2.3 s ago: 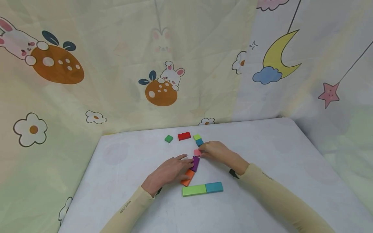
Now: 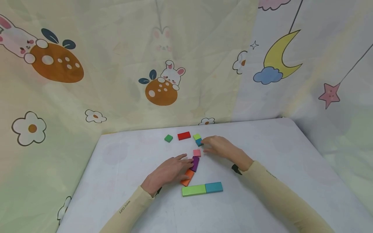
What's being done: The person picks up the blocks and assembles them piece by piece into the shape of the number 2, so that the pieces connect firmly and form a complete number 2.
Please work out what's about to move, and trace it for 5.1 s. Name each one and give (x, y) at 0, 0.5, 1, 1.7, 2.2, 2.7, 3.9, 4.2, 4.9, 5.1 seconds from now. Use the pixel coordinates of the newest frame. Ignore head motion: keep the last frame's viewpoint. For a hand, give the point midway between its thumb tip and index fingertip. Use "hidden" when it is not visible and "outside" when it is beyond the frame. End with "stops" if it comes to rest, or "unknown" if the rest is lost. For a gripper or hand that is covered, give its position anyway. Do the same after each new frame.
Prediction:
right hand: (204, 149) (205, 145) (204, 143) (204, 143) (202, 143) (199, 145) (199, 148) (199, 147) (200, 146) (200, 143)

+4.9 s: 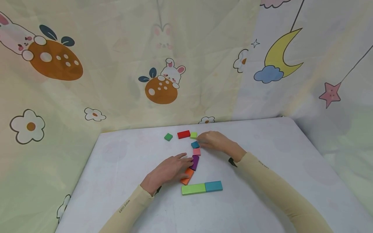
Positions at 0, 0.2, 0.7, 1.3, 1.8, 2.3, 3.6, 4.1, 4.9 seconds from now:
right hand: (200, 145) (200, 141) (198, 136) (197, 138) (194, 137) (192, 139) (193, 140) (193, 138) (196, 146)

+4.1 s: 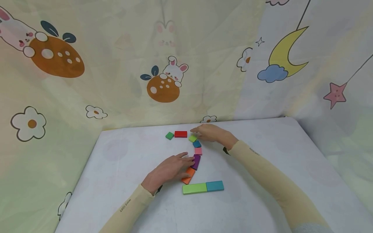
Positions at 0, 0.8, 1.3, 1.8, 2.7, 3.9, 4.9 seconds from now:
left hand: (194, 171) (194, 171) (194, 171) (190, 147) (182, 136) (184, 138) (179, 136)
right hand: (195, 137) (198, 145) stops

